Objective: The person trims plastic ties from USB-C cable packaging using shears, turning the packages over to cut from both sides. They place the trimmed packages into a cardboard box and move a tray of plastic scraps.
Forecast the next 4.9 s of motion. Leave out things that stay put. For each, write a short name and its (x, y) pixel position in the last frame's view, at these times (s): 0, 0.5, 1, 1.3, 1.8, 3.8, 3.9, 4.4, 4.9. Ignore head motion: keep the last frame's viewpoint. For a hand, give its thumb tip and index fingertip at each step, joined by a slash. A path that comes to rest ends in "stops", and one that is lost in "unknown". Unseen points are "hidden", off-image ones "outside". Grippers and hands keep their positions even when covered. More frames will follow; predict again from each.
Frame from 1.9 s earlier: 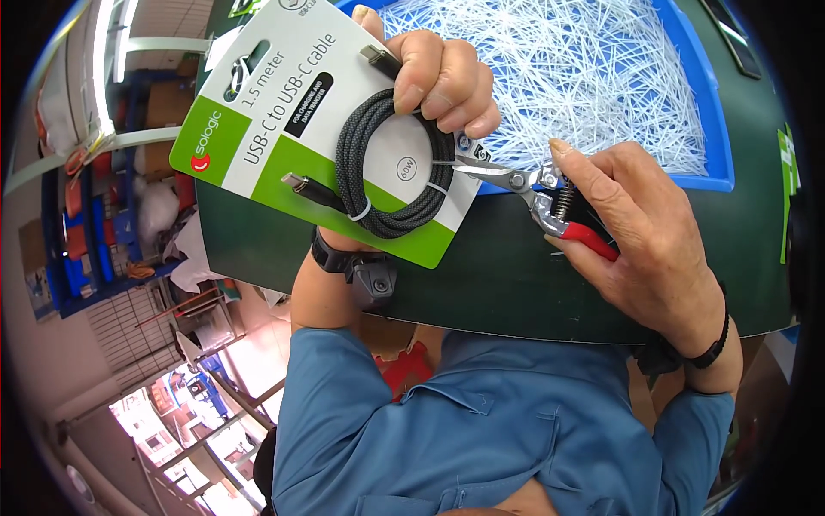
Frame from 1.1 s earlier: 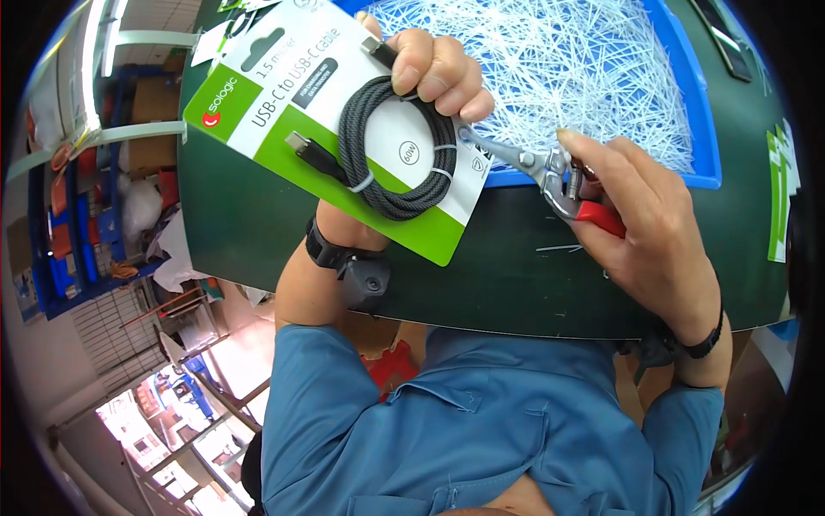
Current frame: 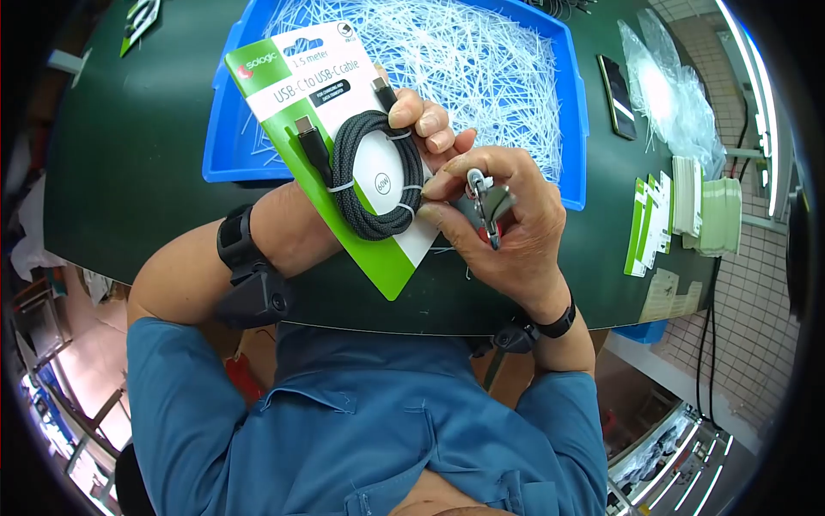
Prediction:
red-handled shears: (483, 204) (466, 220) (463, 239) (468, 243) (453, 248) (581, 136) (578, 130) (547, 145) (509, 124)
green and white USB-C cable package: (346, 152) (348, 150) (355, 147) (357, 147) (360, 140) hidden hidden hidden hidden
green and white USB-C cable package: (142, 18) (142, 18) (142, 18) (142, 18) (142, 18) (154, 17) (152, 22) (260, 6) (416, 39)
left hand: (381, 80)/(380, 130) (383, 81)/(385, 127) (361, 94)/(391, 120) (370, 98)/(391, 119) (355, 88)/(391, 115) (172, 21)/(143, 24) (170, 25)/(141, 28) outside outside
right hand: (426, 205)/(455, 162) (432, 201)/(445, 174) (429, 192)/(455, 171) (426, 199)/(452, 185) (425, 194)/(440, 191) (546, 161)/(571, 110) (546, 162)/(568, 112) (523, 178)/(551, 100) (507, 169)/(548, 100)

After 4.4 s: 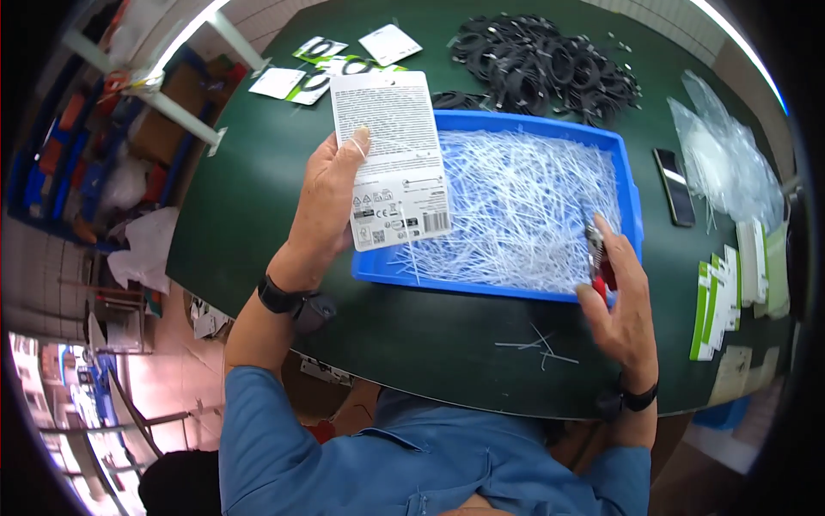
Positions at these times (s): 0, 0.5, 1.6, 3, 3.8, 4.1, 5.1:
red-handled shears: (597, 258) (568, 246) (554, 252) (531, 264) (538, 264) (588, 248) (509, 293)
green and white USB-C cable package: (391, 160) (505, 190) (494, 200) (497, 207) (503, 198) (498, 164) (419, 205)
left hand: (361, 129)/(384, 128) (485, 166)/(499, 156) (484, 177)/(500, 166) (482, 178)/(500, 168) (493, 180)/(505, 161) (468, 150)/(482, 141) (454, 143)/(457, 207)
right hand: (580, 286)/(598, 220) (570, 280)/(593, 222) (554, 282)/(571, 225) (534, 295)/(545, 234) (541, 294)/(556, 234) (572, 283)/(599, 220) (525, 322)/(523, 264)

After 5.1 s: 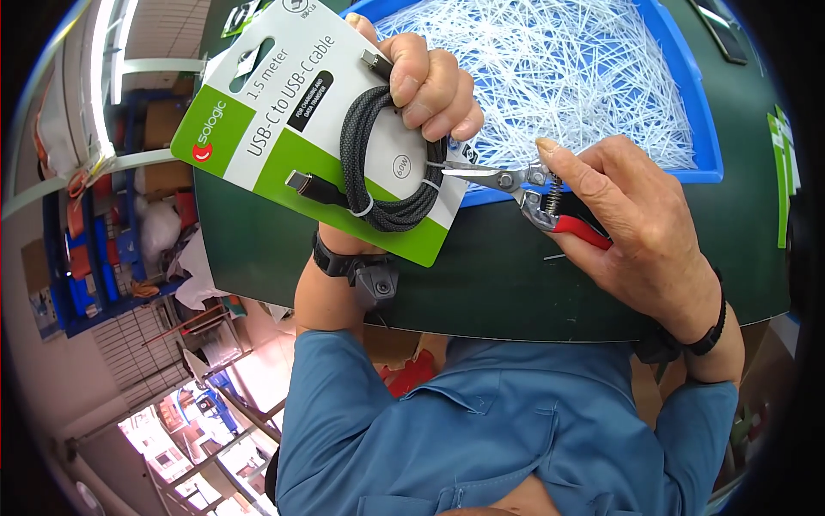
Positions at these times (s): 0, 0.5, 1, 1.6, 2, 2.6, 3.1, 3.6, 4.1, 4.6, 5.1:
red-handled shears: (536, 191) (552, 190) (573, 173) (576, 236) (469, 245) (495, 55) (520, 66) (686, 110) (667, 85) (685, 88) (706, 78)
green and white USB-C cable package: (333, 129) (345, 132) (428, 167) (446, 165) (420, 192) (336, 106) (265, 247) (246, 301) hidden hidden hidden
left hand: (356, 23)/(391, 102) (364, 27)/(407, 102) (429, 59)/(445, 112) (461, 77)/(472, 119) (424, 176)/(449, 199) (293, 82)/(348, 50) (246, 141)/(284, 95) (226, 327)/(227, 313) (260, 329)/(261, 319) (246, 67)/(225, 68) (257, 42)/(242, 49)
right hand: (574, 223)/(538, 146) (597, 213)/(551, 144) (555, 198)/(564, 138) (542, 200)/(553, 175) (490, 221)/(507, 218) (535, 101)/(546, 61) (530, 127)/(575, 83) (650, 116)/(645, 40) (651, 122)/(642, 67) (670, 108)/(665, 52) (690, 96)/(690, 40)

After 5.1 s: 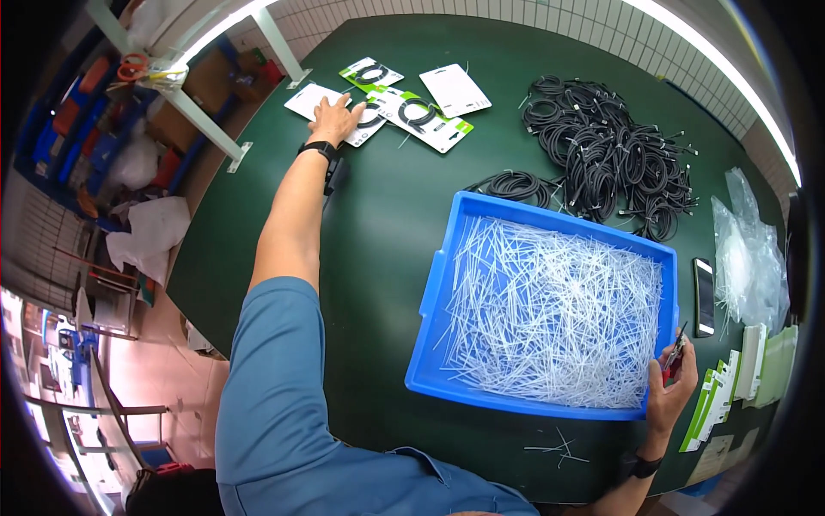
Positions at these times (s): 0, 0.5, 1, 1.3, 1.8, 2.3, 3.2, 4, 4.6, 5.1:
red-handled shears: (674, 356) (667, 356) (663, 351) (654, 349) (653, 350) (637, 386) (621, 378) (612, 385) (609, 386) (604, 388)
green and white USB-C cable package: (313, 102) (302, 144) (367, 276) (365, 282) (355, 306) (582, 373) (586, 355) (583, 365) (584, 366) (576, 381)
left hand: (362, 107)/(343, 98) (361, 147)/(343, 140) (307, 250)/(301, 228) (359, 251)/(351, 231) (362, 284)/(362, 268) (561, 340)/(572, 299) (577, 325)/(586, 292) (580, 338)/(586, 306) (581, 358)/(584, 320) (581, 358)/(592, 327)
right hand: (657, 364)/(679, 330) (648, 365)/(674, 332) (645, 361)/(670, 326) (641, 360)/(665, 326) (643, 362)/(668, 328) (617, 410)/(651, 355) (607, 404)/(646, 359) (596, 409)/(634, 365) (594, 408)/(634, 365) (590, 409)/(627, 364)

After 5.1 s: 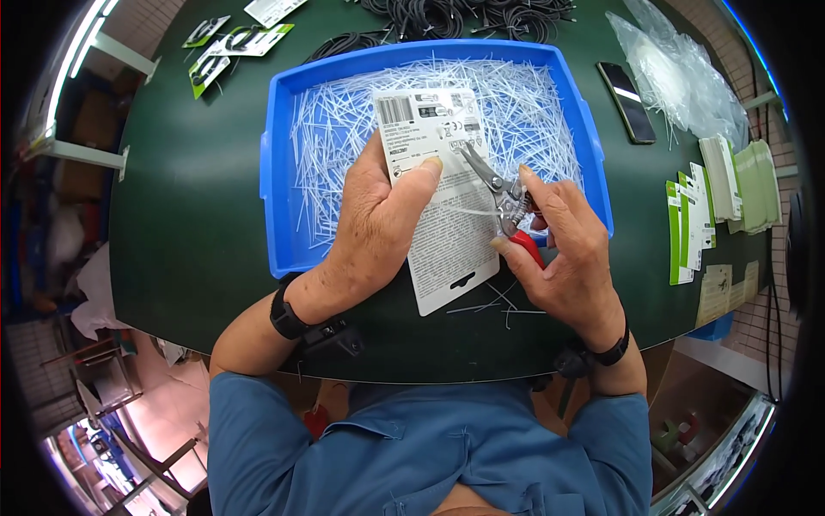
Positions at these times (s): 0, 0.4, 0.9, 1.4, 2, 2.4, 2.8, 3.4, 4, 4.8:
red-handled shears: (508, 206) (511, 201) (509, 207) (474, 241) (471, 240) (533, 206) (512, 225) (444, 258) (463, 260) (569, 227)
green and white USB-C cable package: (438, 196) (455, 217) (454, 217) (429, 193) (425, 188) (429, 142) (297, 194) (348, 232) (363, 232) (456, 267)
left hand: (430, 164)/(439, 130) (452, 192)/(468, 155) (448, 169)/(461, 147) (401, 128)/(427, 112) (398, 135)/(416, 112) (396, 126)/(407, 94) (321, 91)/(369, 122) (379, 119)/(421, 189) (402, 164)/(431, 176) (484, 192)/(492, 210)
right hand: (508, 242)/(523, 166) (506, 244)/(527, 165) (506, 244)/(519, 172) (483, 276)/(487, 197) (479, 269)/(483, 199) (515, 249)/(542, 166) (505, 269)/(520, 178) (462, 304)/(464, 214) (479, 302)/(475, 218) (496, 248)/(532, 190)

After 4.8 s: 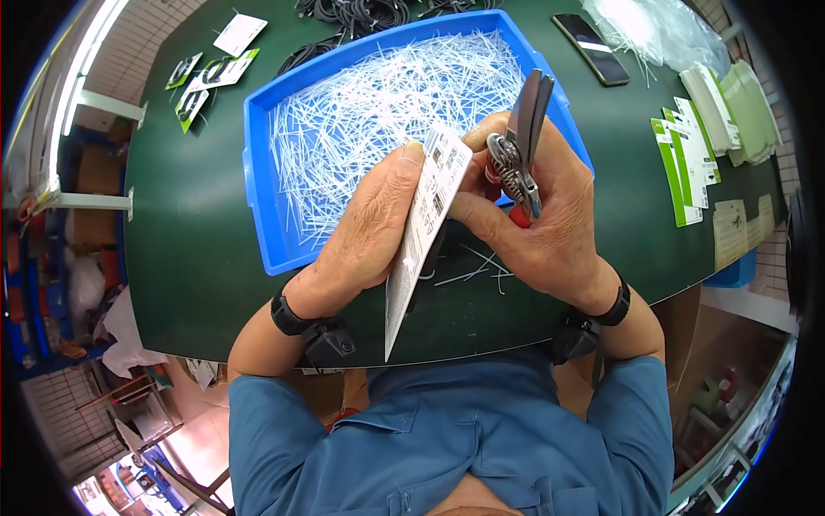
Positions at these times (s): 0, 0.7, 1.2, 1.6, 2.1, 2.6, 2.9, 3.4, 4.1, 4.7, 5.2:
red-handled shears: (516, 165) (566, 99) (537, 121) (535, 109) (535, 121) (528, 123) (525, 133) (483, 153) (465, 160) (460, 165) (462, 169)
green and white USB-C cable package: (423, 232) (363, 194) (206, 326) (208, 385) hidden hidden hidden hidden hidden hidden hidden
green and white USB-C cable package: (192, 105) (192, 105) (192, 105) (192, 105) (192, 105) (194, 118) (163, 160) (349, 171) (388, 189) (368, 173) (364, 166)
left hand: (429, 153)/(452, 172) (327, 113)/(385, 131) (180, 316)/(186, 301) (169, 354)/(157, 350) (200, 148)/(179, 125) (195, 138)/(187, 113) (149, 150)/(143, 140) (297, 107)/(329, 97) (363, 129)/(394, 122) (338, 113)/(364, 103) (302, 110)/(334, 99)
right hand: (446, 202)/(465, 136) (505, 145)/(507, 91) (520, 145)/(514, 95) (525, 127)/(510, 98) (523, 147)/(508, 101) (517, 154)/(503, 102) (516, 169)/(502, 113) (492, 196)/(482, 109) (485, 195)/(468, 122) (483, 195)/(464, 130) (481, 202)/(461, 134)

